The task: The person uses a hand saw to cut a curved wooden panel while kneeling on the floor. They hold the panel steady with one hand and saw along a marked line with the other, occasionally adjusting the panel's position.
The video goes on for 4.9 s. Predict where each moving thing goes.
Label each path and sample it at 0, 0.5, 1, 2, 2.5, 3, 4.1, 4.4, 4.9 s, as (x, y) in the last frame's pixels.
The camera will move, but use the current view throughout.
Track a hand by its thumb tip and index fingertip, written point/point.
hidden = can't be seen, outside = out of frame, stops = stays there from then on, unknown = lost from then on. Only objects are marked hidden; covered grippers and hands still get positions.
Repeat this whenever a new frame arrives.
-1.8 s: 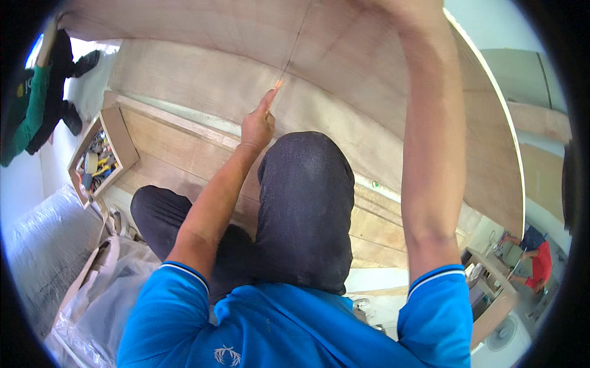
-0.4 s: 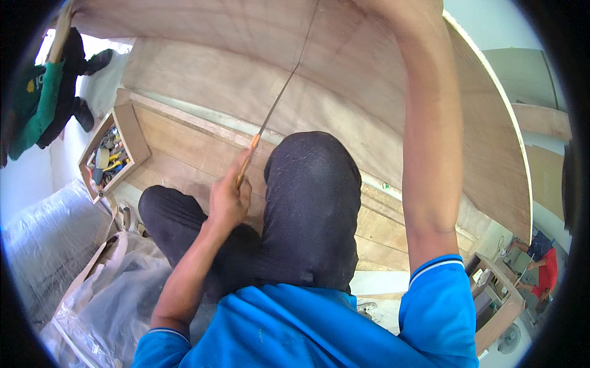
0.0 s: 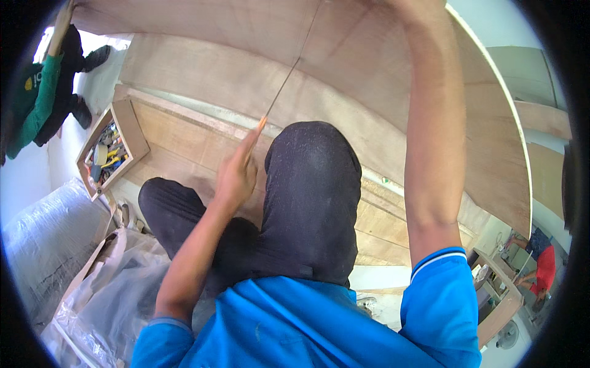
hand saw with orange handle: (264, 121) (274, 105) (283, 86) (283, 78) (277, 81) (274, 95) stops
large plywood panel: (346, 46) (334, 47) (331, 44) (327, 41) (329, 45) (402, 62) (399, 50) (380, 32) (360, 29)
left hand: (250, 153)/(256, 120) (261, 140)/(268, 109) (269, 122)/(275, 93) (270, 111)/(275, 85) (273, 110)/(274, 82) (247, 93)/(238, 52) outside outside outside
right hand: outside outside outside outside outside outside outside (431, 53)/(452, 44) (479, 123)/(503, 124)

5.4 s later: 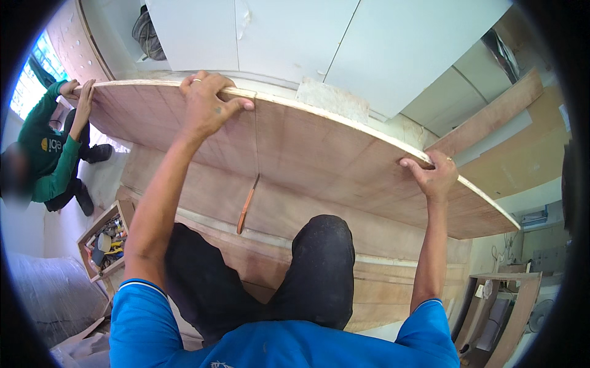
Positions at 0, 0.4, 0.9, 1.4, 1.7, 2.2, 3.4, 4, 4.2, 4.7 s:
hand saw with orange handle: (247, 203) (247, 203) (247, 203) (247, 203) (247, 203) (236, 146) (202, 145) (227, 123) (223, 118) (225, 136)
large plywood panel: (295, 145) (311, 85) (287, 53) (255, 59) (252, 50) (236, 66) (247, 67) (251, 80) (244, 73) (251, 78)
left hand: (252, 106)/(229, 90) (180, 11)/(168, 9) (190, 0)/(175, 3) (203, 2)/(181, 5) (205, 2)/outside (245, 163)/(229, 151) (211, 173)/(207, 149) (237, 146)/(233, 125) (234, 138)/(228, 119) (232, 162)/(227, 140)
right hand: (401, 161)/(427, 160) (436, 32)/(470, 41) outside/(415, 6) outside outside (204, 7)/outside (205, 4)/outside outside (192, 2)/outside (193, 6)/outside

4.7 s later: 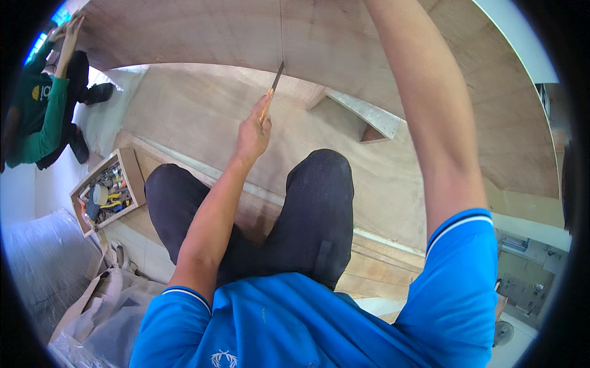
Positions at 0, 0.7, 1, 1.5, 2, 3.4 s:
hand saw with orange handle: (271, 92) (299, 93) (295, 100) (324, 96) (352, 110) (355, 122)
large plywood panel: (323, 39) (351, 49) (348, 43) (379, 46) (407, 73) (409, 77)
left hand: (267, 118)/(266, 94) (298, 117)/(300, 90) (295, 122)/(295, 97) (320, 121)/(323, 92) (345, 133)/(348, 107) (348, 152)/(347, 125)
right hand: outside outside outside (462, 1)/(485, 22) (496, 52)/(511, 64) outside

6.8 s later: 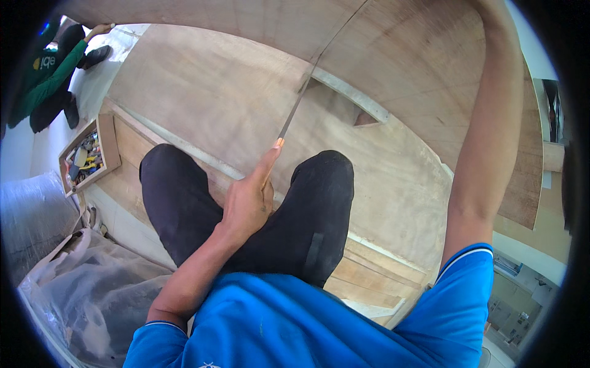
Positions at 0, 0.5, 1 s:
hand saw with orange handle: (281, 139) (276, 147) (313, 69)
left hand: (272, 166)/(282, 131) (269, 170)/(280, 133) (309, 98)/(311, 72)

